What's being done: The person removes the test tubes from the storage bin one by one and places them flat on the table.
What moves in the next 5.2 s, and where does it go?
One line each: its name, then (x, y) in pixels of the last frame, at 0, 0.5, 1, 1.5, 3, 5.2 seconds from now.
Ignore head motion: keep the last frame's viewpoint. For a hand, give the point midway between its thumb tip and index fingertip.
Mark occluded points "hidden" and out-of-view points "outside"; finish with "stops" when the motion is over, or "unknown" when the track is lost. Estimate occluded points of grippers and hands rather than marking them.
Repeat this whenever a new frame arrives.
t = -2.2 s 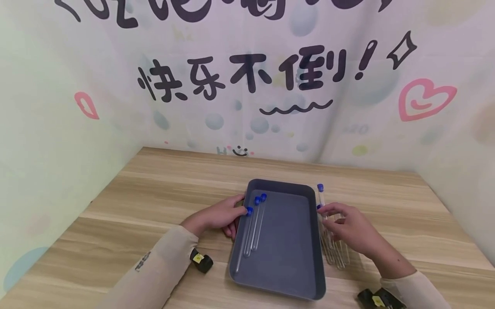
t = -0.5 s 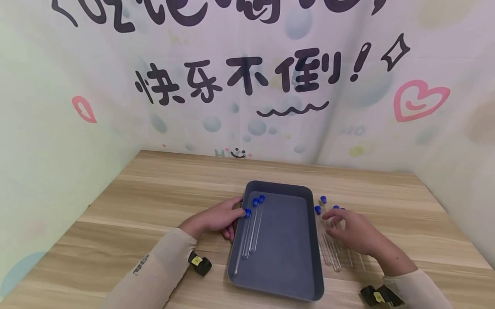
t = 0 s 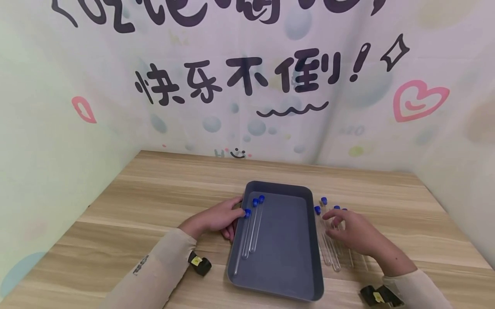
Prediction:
right hand: (323, 226) (323, 224) (323, 221) (312, 215) (288, 217) (288, 223)

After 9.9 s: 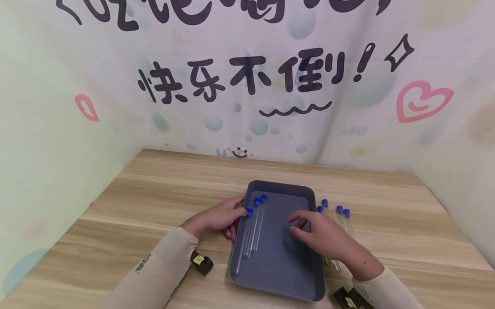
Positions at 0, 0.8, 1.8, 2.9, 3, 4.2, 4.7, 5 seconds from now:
right hand: (288, 225) (289, 228) (283, 219) (257, 214) (257, 214) (253, 228) (255, 230) (256, 231)

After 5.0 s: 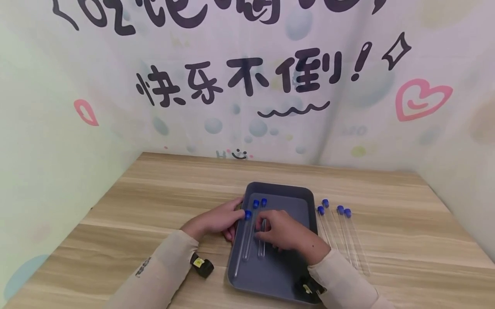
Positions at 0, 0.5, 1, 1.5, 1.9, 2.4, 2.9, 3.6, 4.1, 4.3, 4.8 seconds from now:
clear test tube with blue cap: (263, 229) (263, 229) (266, 217) (284, 207) (304, 208) (322, 209) (330, 217) (332, 227) (331, 235) stops
right hand: (256, 233) (256, 234) (259, 222) (277, 213) (297, 215) (315, 212) (323, 216) (327, 222) (327, 226) stops

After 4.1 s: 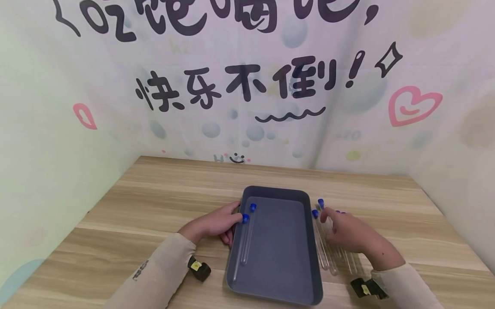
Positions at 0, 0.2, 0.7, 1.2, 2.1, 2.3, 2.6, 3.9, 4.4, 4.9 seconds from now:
right hand: (324, 229) (323, 231) (323, 231) (323, 230) (323, 229) (323, 226) (320, 222) (304, 217) (281, 215) (264, 215)

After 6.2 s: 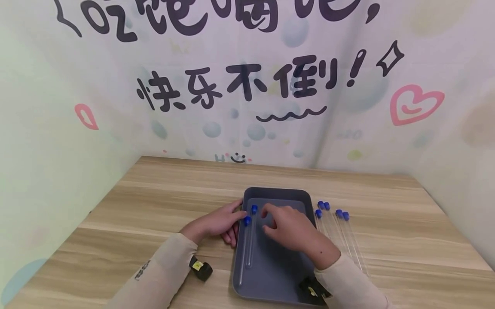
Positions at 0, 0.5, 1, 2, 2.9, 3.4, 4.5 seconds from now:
right hand: (262, 223) (262, 226) (262, 232) (261, 234) stops

